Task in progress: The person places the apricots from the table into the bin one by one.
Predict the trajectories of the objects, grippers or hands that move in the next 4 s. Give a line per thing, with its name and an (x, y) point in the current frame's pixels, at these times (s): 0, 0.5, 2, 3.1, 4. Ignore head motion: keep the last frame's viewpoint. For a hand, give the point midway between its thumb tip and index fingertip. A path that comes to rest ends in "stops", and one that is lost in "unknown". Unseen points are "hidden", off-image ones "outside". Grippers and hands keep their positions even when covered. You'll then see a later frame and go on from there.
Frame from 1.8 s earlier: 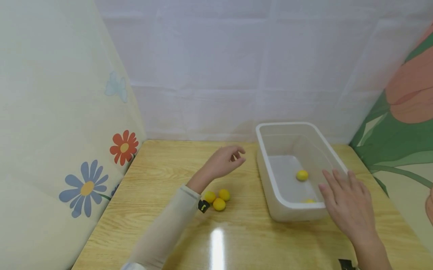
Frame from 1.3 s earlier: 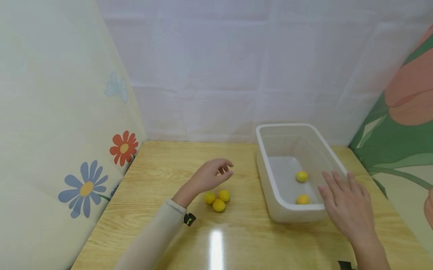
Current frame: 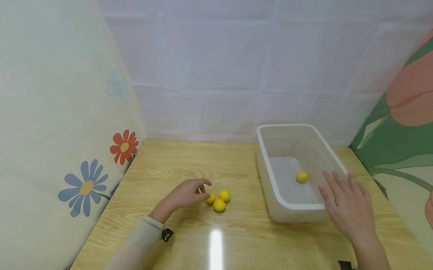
yellow apricot: (211, 198) (211, 198) (215, 178) (228, 161) (246, 151)
left hand: (204, 191) (202, 196) (208, 176) (221, 160) (237, 151)

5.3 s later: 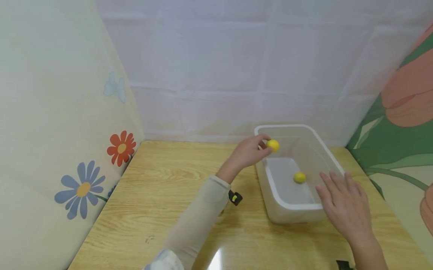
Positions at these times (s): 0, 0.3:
yellow apricot: (273, 146) (277, 177)

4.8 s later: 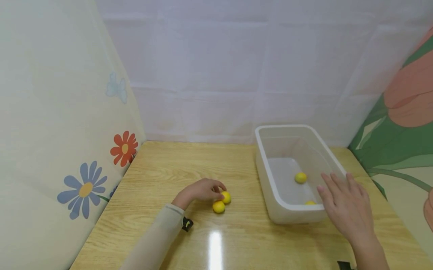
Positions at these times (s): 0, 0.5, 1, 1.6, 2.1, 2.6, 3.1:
yellow apricot: (225, 197) (226, 197) (226, 189) (230, 175) (235, 167) (242, 159) (251, 151)
left hand: (218, 195) (219, 195) (219, 187) (223, 175) (228, 166) (235, 157) (243, 150)

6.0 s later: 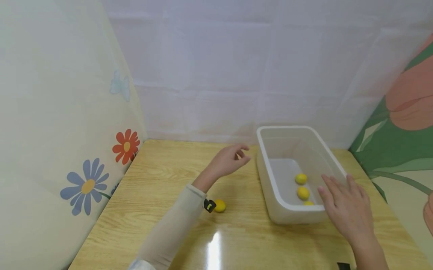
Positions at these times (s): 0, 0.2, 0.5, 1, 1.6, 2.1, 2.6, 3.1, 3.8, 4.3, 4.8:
yellow apricot: (220, 205) (220, 205) (220, 205) (220, 205) (220, 205) (220, 205) (220, 205) (219, 205) (220, 206) (222, 201) (225, 193)

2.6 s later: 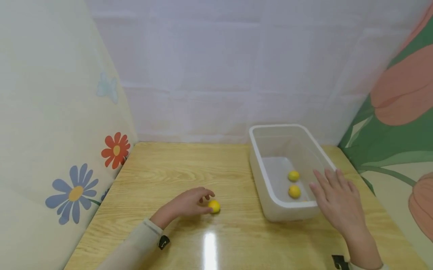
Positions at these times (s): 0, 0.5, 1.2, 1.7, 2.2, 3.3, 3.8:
yellow apricot: (214, 206) (214, 206) (215, 207) (217, 202) (219, 193) (227, 169) (235, 159)
left hand: (207, 203) (207, 207) (207, 207) (209, 202) (211, 193) (219, 170) (226, 160)

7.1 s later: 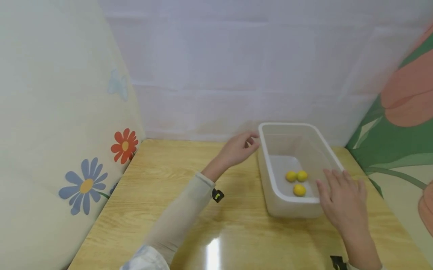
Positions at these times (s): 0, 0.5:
left hand: (252, 141) (235, 151)
right hand: (314, 175) (285, 179)

